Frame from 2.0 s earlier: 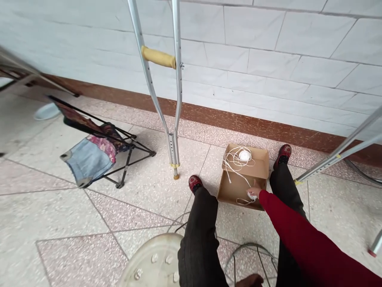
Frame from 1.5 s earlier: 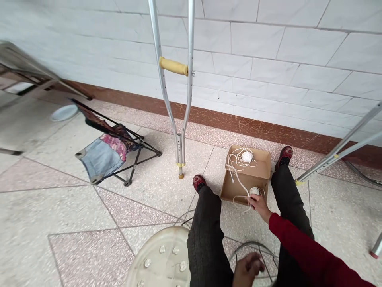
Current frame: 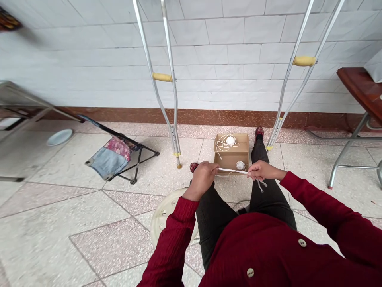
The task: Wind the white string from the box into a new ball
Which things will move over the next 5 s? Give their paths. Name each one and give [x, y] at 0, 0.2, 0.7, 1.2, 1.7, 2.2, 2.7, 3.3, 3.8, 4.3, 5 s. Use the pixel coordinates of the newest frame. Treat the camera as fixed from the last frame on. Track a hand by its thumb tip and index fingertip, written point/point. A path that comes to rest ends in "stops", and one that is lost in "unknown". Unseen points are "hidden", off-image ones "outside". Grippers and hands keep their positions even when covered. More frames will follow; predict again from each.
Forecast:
white string wound into a bundle: [235, 171] [238, 171] [247, 171] [244, 171] [242, 168] [236, 175] [240, 179] [241, 191] [241, 195] [241, 192] [243, 171]
small white string ball: [240, 165] [240, 165] [240, 165] [240, 165] [240, 165] [240, 165] [240, 165] [240, 165] [240, 165] [238, 169] [221, 170]
left hand: [217, 168]/[218, 176] [217, 167]/[220, 171] [243, 173]/[245, 170] [229, 165]/[233, 167] [236, 174]/[236, 182] [232, 171]/[235, 174] [238, 183]/[238, 190] [237, 184]/[239, 190] [238, 187]/[239, 193] [238, 184]/[240, 190] [244, 189]/[244, 196]
right hand: [247, 175]/[248, 178] [253, 175]/[252, 178] [245, 170]/[245, 173] [248, 176]/[247, 179] [244, 170]/[238, 167] [240, 178]/[237, 179] [242, 182]/[238, 180] [252, 207]/[239, 188] [255, 212]/[239, 197] unknown

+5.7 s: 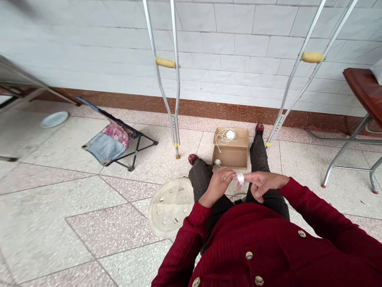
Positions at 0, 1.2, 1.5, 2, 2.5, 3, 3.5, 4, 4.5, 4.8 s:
white string wound into a bundle: [241, 179] [242, 167] [243, 163] [241, 174] [240, 174] [241, 167] [243, 162] [245, 174] stops
left hand: [237, 175]/[238, 181] [243, 179]/[242, 187] [239, 174]/[239, 182] [235, 168]/[236, 176] [236, 171]/[237, 178] [238, 172]/[239, 179] [242, 173]/[243, 182] [237, 171]/[238, 177] [244, 178]/[245, 167] [244, 175]/[244, 175]
right hand: [256, 196]/[237, 179] [251, 187]/[238, 169] [253, 184]/[237, 164] [248, 186]/[239, 181] [247, 190]/[238, 177] [248, 185]/[238, 170] [246, 177]/[237, 161] [246, 184]/[242, 179] [245, 176]/[243, 179] [244, 176]/[245, 179]

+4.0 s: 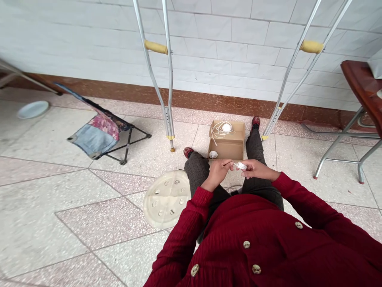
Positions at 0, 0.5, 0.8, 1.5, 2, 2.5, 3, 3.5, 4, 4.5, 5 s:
white string wound into a bundle: [241, 166] [239, 165] [240, 165] [240, 167] [242, 160] [240, 150] [239, 162] [235, 175] [237, 181] [237, 182] [235, 167]
left hand: [233, 162]/[234, 169] [240, 169]/[241, 159] [240, 167]/[240, 167] [240, 167]/[240, 167] [233, 164]/[232, 172] [242, 165]/[241, 175] [235, 160]/[236, 168] [233, 166]/[233, 173] [231, 171]/[230, 180] [233, 175]/[233, 182] [236, 177]/[235, 187]
right hand: [241, 175]/[238, 171] [241, 167]/[239, 171] [240, 167]/[241, 171] [241, 165]/[239, 165] [243, 160]/[242, 160] [241, 151]/[242, 151] [241, 161]/[242, 161] [239, 176]/[239, 174] [237, 181]/[239, 178] [236, 183]/[239, 179] [238, 167]/[239, 168]

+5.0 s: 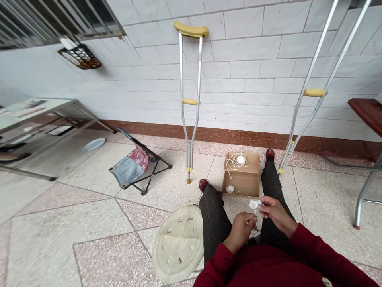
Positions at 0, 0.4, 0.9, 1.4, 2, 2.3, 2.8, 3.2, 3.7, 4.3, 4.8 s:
white string wound into a bundle: [255, 205] [257, 197] [251, 221] [257, 195] [257, 201] [255, 211] [254, 216] [259, 210] [258, 201] [255, 219] [256, 211]
left hand: [256, 218]/[257, 231] [257, 224]/[255, 235] [246, 207]/[247, 214] [254, 218]/[254, 229] [253, 212]/[253, 223] [252, 207]/[253, 217] [248, 202]/[249, 210] [254, 209]/[254, 219] [255, 207]/[254, 217] [253, 206]/[253, 215] [253, 211]/[251, 221]
right hand: [258, 205]/[260, 206] [258, 198]/[261, 198] [253, 223]/[255, 219] [257, 200]/[260, 199] [255, 204]/[260, 204] [259, 212]/[259, 209] [259, 220]/[258, 216] [258, 212]/[260, 209] [256, 205]/[260, 203] [257, 219]/[259, 214] [256, 215]/[259, 211]

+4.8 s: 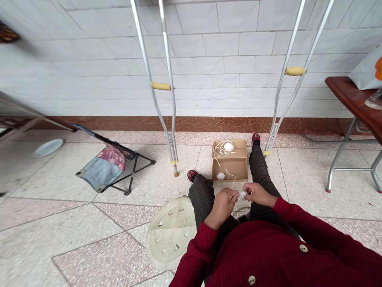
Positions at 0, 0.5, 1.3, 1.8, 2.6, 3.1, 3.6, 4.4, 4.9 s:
white string wound into a bundle: [243, 195] [239, 191] [237, 206] [240, 184] [242, 204] [243, 190] [242, 175] [241, 177] [240, 192]
left hand: [239, 195]/[238, 205] [238, 198]/[240, 208] [233, 196]/[234, 204] [242, 204]/[240, 216] [239, 195]/[238, 205] [240, 201]/[239, 210] [242, 193]/[242, 203] [238, 188]/[239, 197] [238, 183]/[239, 190]
right hand: [243, 198]/[245, 194] [241, 193]/[242, 190] [240, 209]/[242, 204] [241, 188]/[244, 186] [245, 204]/[246, 199] [243, 194]/[246, 192] [242, 180]/[246, 178] [243, 181]/[242, 174] [243, 199]/[242, 191]

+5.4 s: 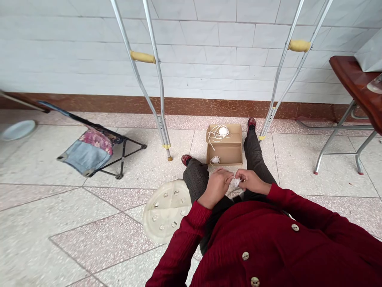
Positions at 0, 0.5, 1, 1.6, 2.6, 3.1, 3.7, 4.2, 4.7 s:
white string wound into a bundle: [235, 183] [241, 165] [243, 158] [242, 162] [238, 179] [238, 188] [239, 173] [238, 182] [234, 176]
left hand: [234, 177]/[235, 183] [242, 183]/[240, 191] [241, 184]/[240, 193] [244, 184]/[242, 193] [234, 172]/[236, 179] [235, 175]/[236, 181] [236, 183]/[235, 189] [239, 174]/[239, 178] [233, 177]/[236, 182]
right hand: [238, 183]/[238, 178] [243, 171]/[244, 165] [243, 165]/[245, 160] [244, 170]/[245, 164] [242, 183]/[242, 175] [242, 189]/[241, 182] [242, 177]/[239, 171] [242, 185]/[239, 179] [236, 182]/[236, 171]

